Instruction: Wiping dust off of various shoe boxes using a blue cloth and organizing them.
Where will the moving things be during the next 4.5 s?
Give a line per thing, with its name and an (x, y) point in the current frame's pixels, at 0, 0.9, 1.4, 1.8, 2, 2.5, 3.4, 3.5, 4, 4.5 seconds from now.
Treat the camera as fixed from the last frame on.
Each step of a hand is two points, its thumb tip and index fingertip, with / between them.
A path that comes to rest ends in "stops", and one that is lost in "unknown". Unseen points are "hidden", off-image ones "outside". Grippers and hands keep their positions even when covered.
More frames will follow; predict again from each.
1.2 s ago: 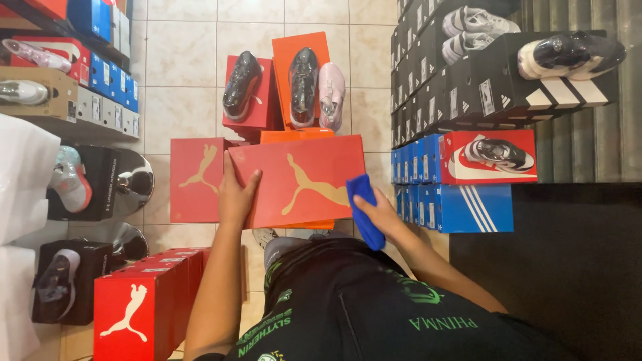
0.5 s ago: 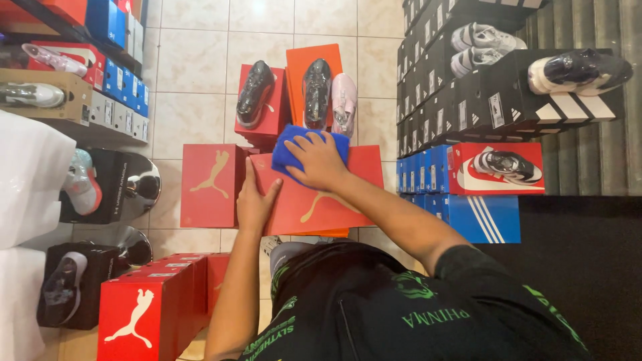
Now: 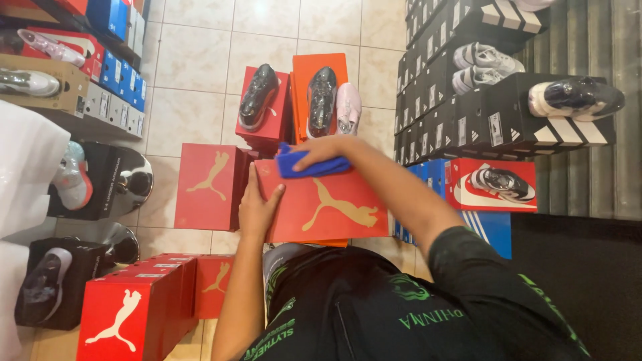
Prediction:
blue cloth: (311, 163) (358, 159) (331, 161) (293, 164) (292, 163) (336, 161) (273, 205) (280, 197) (271, 222) (269, 226)
left hand: (283, 186)/(252, 163) (283, 185)/(252, 163) (282, 186)/(251, 164) (284, 186)/(254, 165) (284, 186)/(254, 165) (281, 185)/(251, 162) (304, 212)/(292, 180) (288, 197)/(263, 168) (272, 207)/(252, 190) (269, 209)/(253, 193)
right hand: (295, 171)/(291, 159) (339, 173)/(333, 163) (316, 178)/(309, 167) (277, 174)/(271, 167) (275, 171)/(271, 162) (327, 183)/(322, 163) (330, 188)/(342, 161) (325, 190)/(342, 162) stops

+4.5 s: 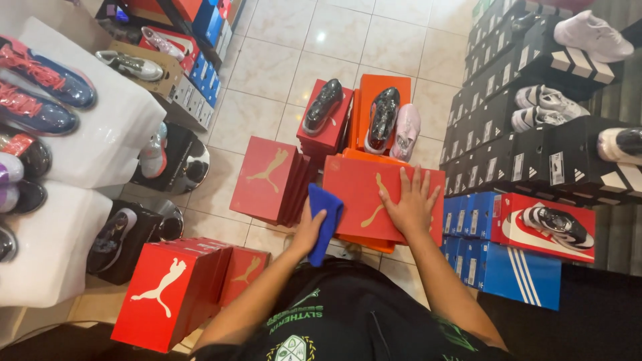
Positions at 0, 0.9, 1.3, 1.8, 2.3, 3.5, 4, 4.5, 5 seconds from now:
blue cloth: (323, 219) (326, 192) (322, 228) (324, 205) (325, 187) (324, 184) (325, 177) (324, 182) (319, 228)
left hand: (327, 202)/(312, 186) (331, 177)/(317, 163) (326, 210)/(312, 196) (329, 190)/(316, 177) (325, 173)/(318, 162) (327, 171)/(319, 160) (327, 163)/(318, 153) (327, 167)/(318, 158) (319, 207)/(308, 199)

